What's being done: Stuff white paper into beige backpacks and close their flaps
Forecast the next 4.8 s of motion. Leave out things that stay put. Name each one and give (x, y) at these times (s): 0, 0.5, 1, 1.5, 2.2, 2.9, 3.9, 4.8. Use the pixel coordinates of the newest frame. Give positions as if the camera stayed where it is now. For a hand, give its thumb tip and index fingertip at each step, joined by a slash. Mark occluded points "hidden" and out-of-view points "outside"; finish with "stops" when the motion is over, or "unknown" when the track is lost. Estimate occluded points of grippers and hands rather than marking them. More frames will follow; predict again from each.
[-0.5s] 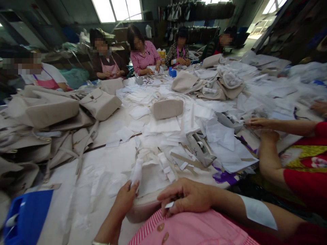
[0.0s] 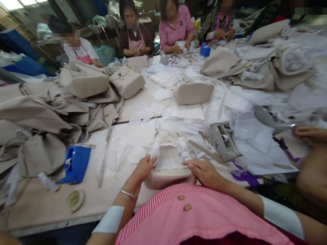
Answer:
flat beige strip: (200, 157) (191, 158) (194, 155) (184, 170) (166, 159) (168, 162) (168, 166) hidden
small white paper strip: (186, 164) (187, 140) (185, 150) (176, 157) (162, 159) (158, 160) stops
right hand: (188, 165)/(183, 165) (188, 135)/(189, 133) (185, 143)/(184, 139) (175, 161)/(172, 147) (169, 159)/(169, 163) (160, 160)/(158, 160) (159, 154)/(158, 157) (164, 160)/(165, 162)

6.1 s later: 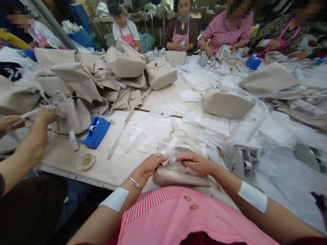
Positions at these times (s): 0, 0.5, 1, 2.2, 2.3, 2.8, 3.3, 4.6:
left hand: (169, 157)/(167, 163) (173, 161)/(168, 167) (169, 165)/(169, 164) (170, 165)/(168, 163) (171, 166)/(169, 166) stops
right hand: (184, 164)/(175, 163) (178, 161)/(173, 165) (173, 165)/(173, 168) (173, 167)/(172, 159) (171, 167)/(172, 162) (170, 161)/(171, 166) (171, 160)/(175, 163) (171, 168)/(171, 169)

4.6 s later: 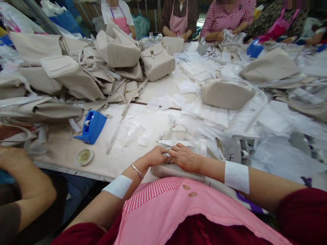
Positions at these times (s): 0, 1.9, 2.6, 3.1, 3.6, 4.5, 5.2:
beige backpack: (181, 167) (181, 160) (182, 160) (179, 161) (178, 162) (178, 163) (182, 159)
left hand: (171, 160)/(171, 160) (172, 150)/(171, 150) (173, 151)/(171, 150) (171, 152)/(171, 154) (168, 154)/(168, 155) (171, 151)/(171, 156) (172, 147)/(170, 144)
right hand: (170, 160)/(171, 161) (268, 172)/(262, 173) (259, 184)/(258, 188) (200, 172)/(200, 177) (170, 152)/(173, 156) (172, 151)/(175, 157) (195, 150)/(203, 143)

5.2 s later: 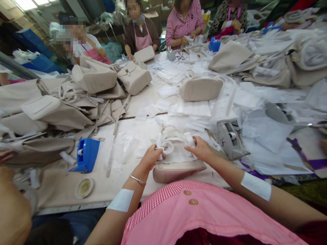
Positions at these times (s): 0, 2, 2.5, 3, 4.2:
beige backpack: (178, 158) (176, 154) (176, 155) (176, 155) (182, 149)
left hand: (164, 150)/(163, 147) (159, 140)/(159, 143) (157, 145)/(154, 150) (160, 158)/(162, 159) (167, 153)/(163, 158)

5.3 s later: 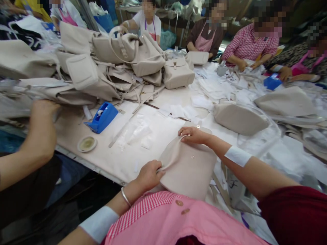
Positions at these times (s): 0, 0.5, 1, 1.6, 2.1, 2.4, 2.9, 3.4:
beige backpack: (188, 165) (186, 163) (184, 160) (184, 159) (186, 158) (187, 164) (186, 171) (187, 169)
left hand: (163, 172)/(160, 173) (170, 162)/(166, 162) (167, 152)/(168, 153) (174, 149)/(168, 150) (173, 148)/(168, 153) (172, 149)/(167, 155) (209, 155)/(207, 144) (208, 146)/(207, 146)
right hand: (182, 140)/(182, 142) (176, 136)/(178, 139) (177, 134)/(180, 139) (173, 135)/(176, 137) (207, 168)/(206, 173) (203, 177)/(201, 182) (201, 177)/(200, 179) (196, 187)/(194, 186)

